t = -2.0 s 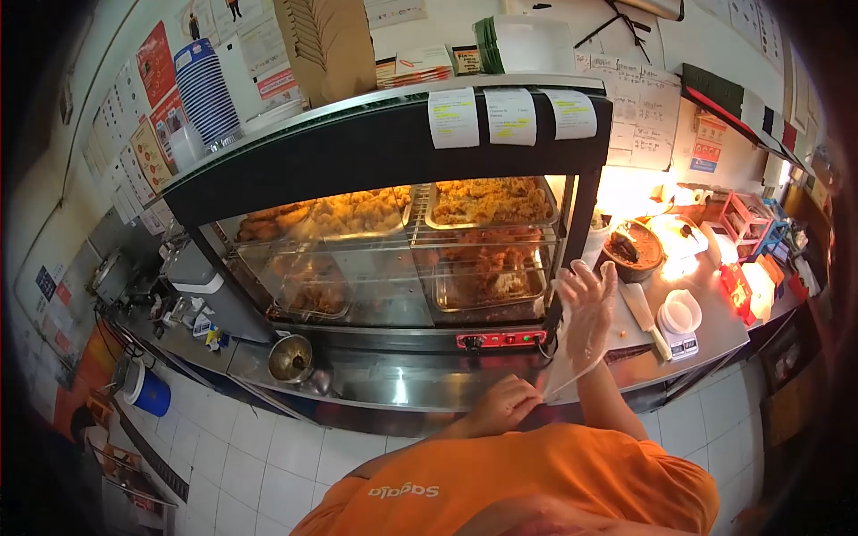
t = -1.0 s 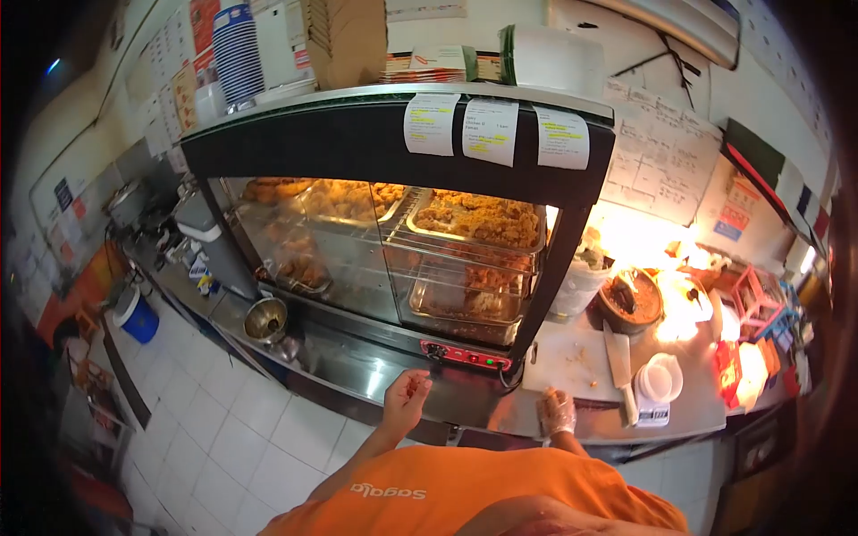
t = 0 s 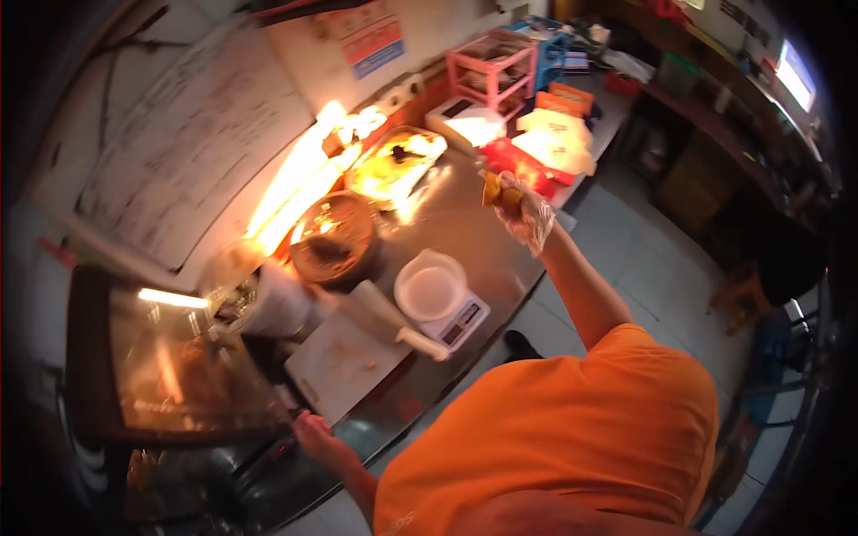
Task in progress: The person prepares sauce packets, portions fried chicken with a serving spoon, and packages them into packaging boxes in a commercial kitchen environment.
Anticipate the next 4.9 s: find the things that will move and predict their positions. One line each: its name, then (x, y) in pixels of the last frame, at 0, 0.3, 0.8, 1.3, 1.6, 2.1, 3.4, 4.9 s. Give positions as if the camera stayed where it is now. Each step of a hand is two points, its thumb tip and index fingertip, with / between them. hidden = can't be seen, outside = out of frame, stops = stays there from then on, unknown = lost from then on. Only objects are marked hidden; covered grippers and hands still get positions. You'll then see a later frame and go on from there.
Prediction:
fried chicken piece: (501, 192) (579, 120) (569, 89) hidden hidden hidden hidden hidden
left hand: (306, 418)/(311, 413) (374, 318)/(377, 321) (406, 237)/(406, 244) (346, 357)/(348, 357) (295, 481)/(293, 473) (304, 535)/(305, 529) outside (344, 417)/(357, 425)
right hand: (506, 180)/(503, 178) (582, 115)/(580, 110) (569, 88)/(567, 89) (519, 95)/(513, 95) (380, 223)/(372, 221) (259, 371)/(266, 361) (281, 354)/(281, 347) (503, 219)/(494, 223)

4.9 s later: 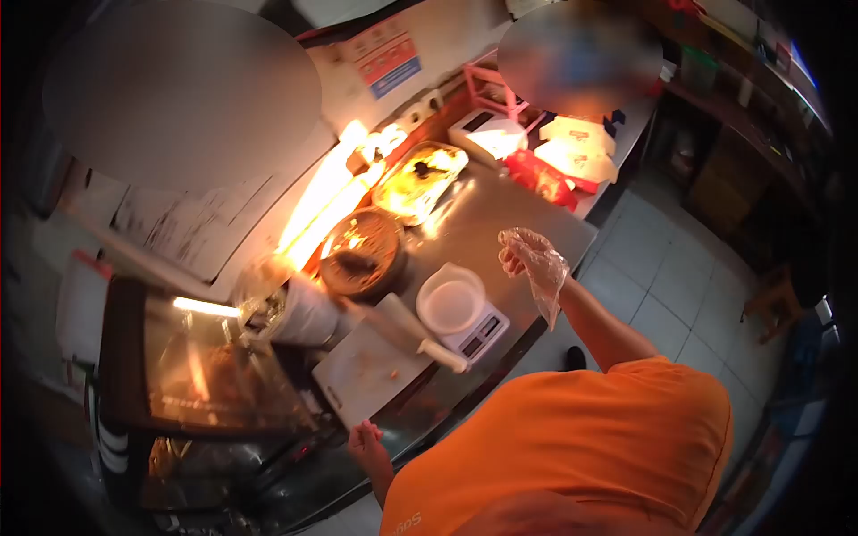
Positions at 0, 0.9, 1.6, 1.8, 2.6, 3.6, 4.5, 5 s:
red sauce packet: hidden hidden hidden (572, 62) (565, 135) hidden hidden hidden
brown sauce packet: hidden hidden hidden hidden hidden (513, 60) (590, 71) (602, 106)
brown sauce packet: hidden hidden hidden hidden hidden (512, 64) (591, 77) (603, 85)
left hand: (358, 423)/(370, 431) (496, 214)/(489, 208) (554, 155)/(543, 161) (562, 156)/(551, 164) (605, 219)/(584, 211) (552, 176)/(547, 175) (542, 171)/(540, 176) (559, 192)/(558, 198)
right hand: (509, 241)/(502, 245) (569, 67)/(568, 66) (556, 74)/(556, 73) (566, 70)/(562, 66) (512, 62)/(506, 62) (507, 63)/(503, 63) (588, 77)/(581, 72) (595, 75)/(594, 77)

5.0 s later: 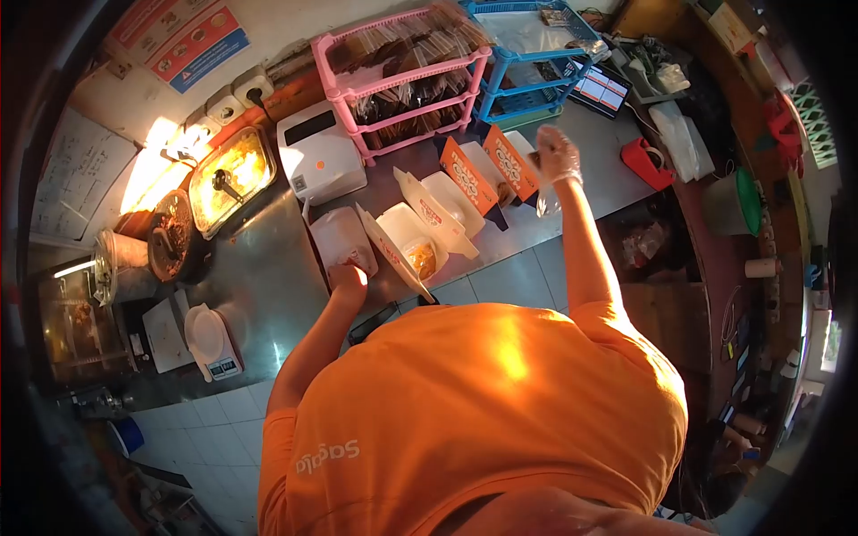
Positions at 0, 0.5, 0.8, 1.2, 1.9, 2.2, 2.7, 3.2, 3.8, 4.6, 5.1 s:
black serving spoon: (224, 182) (224, 182) (224, 182) (218, 173) (235, 182) (242, 185) (225, 201) (225, 201) (229, 201) (224, 199) (215, 207)
left hand: (354, 274)/(352, 277) (315, 298)/(309, 276) (232, 294)/(225, 279) (198, 212)/(200, 205) (208, 214)/(199, 198) (227, 212)/(210, 191) unknown
right hand: (538, 136)/(538, 135) (377, 136)/(373, 109) (232, 186)/(226, 154) (227, 184)/(231, 165) (238, 187)/(234, 166) (250, 187)/(253, 178) (224, 214)/(233, 191) (228, 199)/(226, 190) (238, 209)/(232, 188) (226, 203)/(230, 188) (226, 224)/(218, 202)

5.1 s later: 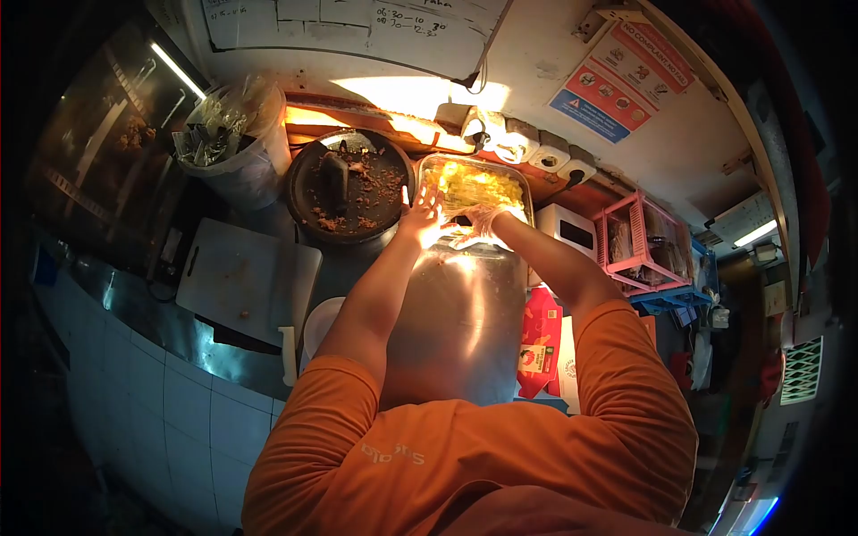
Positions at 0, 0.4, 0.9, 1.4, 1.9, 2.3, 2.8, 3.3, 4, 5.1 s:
black serving spoon: (463, 220) (475, 214) (650, 301) (634, 353) (627, 362) (635, 355) (644, 346) (531, 250) hidden hidden
right hand: (462, 247)/(457, 214) (467, 229)/(471, 219) (646, 301)/(638, 311) (633, 354)/(632, 352) (626, 370)/(627, 359) (623, 375)/(622, 361) (639, 356)/(650, 340) (528, 264)/(527, 246) (433, 204)/(433, 188) (428, 222)/(424, 207)

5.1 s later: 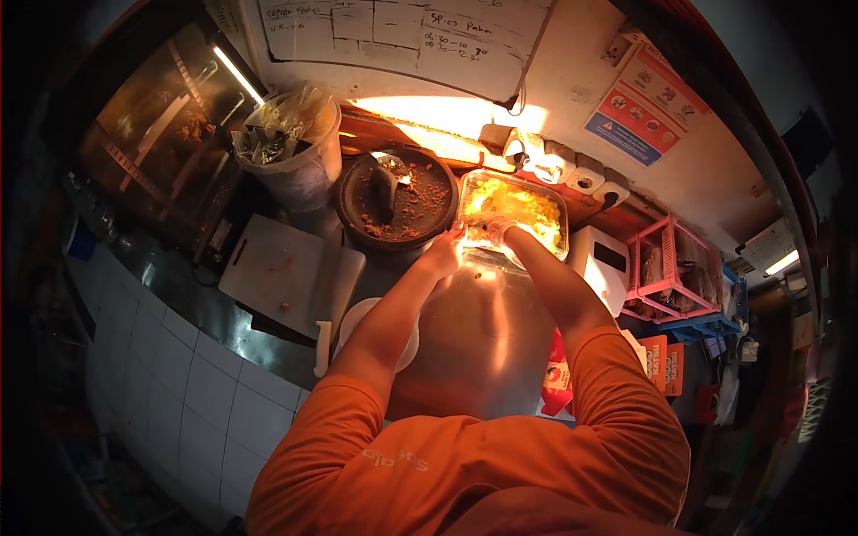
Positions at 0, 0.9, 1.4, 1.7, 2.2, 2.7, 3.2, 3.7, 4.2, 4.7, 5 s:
black serving spoon: hidden (609, 294) (701, 386) (670, 380) (673, 387) (695, 355) (513, 241) hidden hidden hidden hidden
left hand: (454, 252)/(469, 229) (466, 313)/(456, 287) (548, 401)/(542, 382) (600, 394)/(594, 378) (582, 405)/(577, 390) (539, 401)/(529, 383) (319, 413)/(316, 394) (242, 416)/(246, 403) (232, 356)/(237, 344) (163, 295)/(170, 284) (129, 300)/(136, 292)
right hand: (468, 235)/(465, 221) (611, 286)/(604, 303) (704, 380)/(695, 395) (666, 384)/(664, 386) (671, 397)/(673, 383) (685, 363)/(695, 348) (508, 243)/(519, 229) (478, 227)/(493, 225) (496, 235)/(500, 229) (294, 151)/(289, 132) (273, 154)/(269, 150)

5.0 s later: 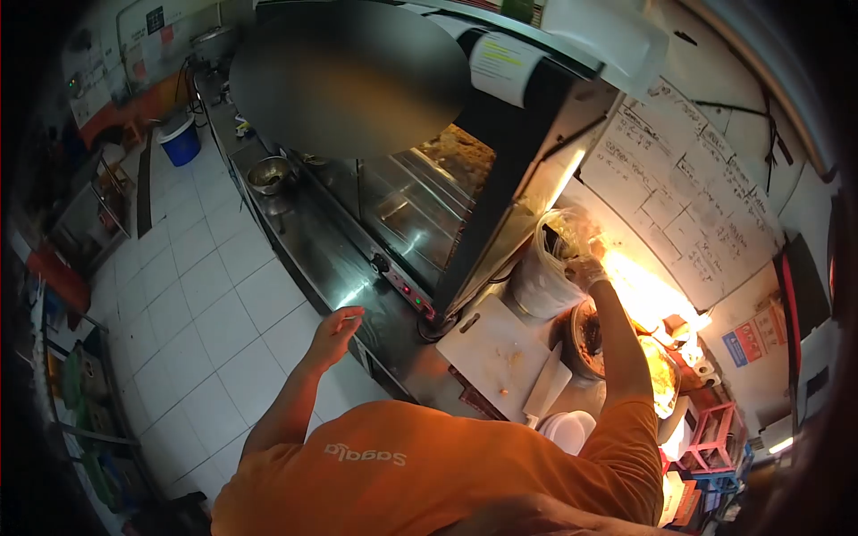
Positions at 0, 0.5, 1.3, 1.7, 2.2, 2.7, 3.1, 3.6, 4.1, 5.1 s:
green sauce packet: hidden hidden hidden hidden (583, 269) (589, 242) (647, 343) (695, 530) (684, 522) hidden
left hand: (359, 321)/(363, 313) (345, 313)/(352, 305) (343, 322)/(350, 316) (356, 323)/(362, 317) (342, 326)/(350, 320) (365, 331)/(371, 325) (450, 374)/(452, 371) (609, 468)/(607, 463) (639, 480)/(637, 478) (565, 448)/(566, 436)
right hand: (568, 271)/(563, 264) (552, 254)/(554, 248) (582, 252)/(584, 250) (584, 260)/(582, 260) (578, 273)/(572, 271) (601, 248)/(604, 251) (662, 353)/(667, 343) (698, 526)/(694, 530) (685, 516)/(681, 521) (690, 476)/(694, 461)

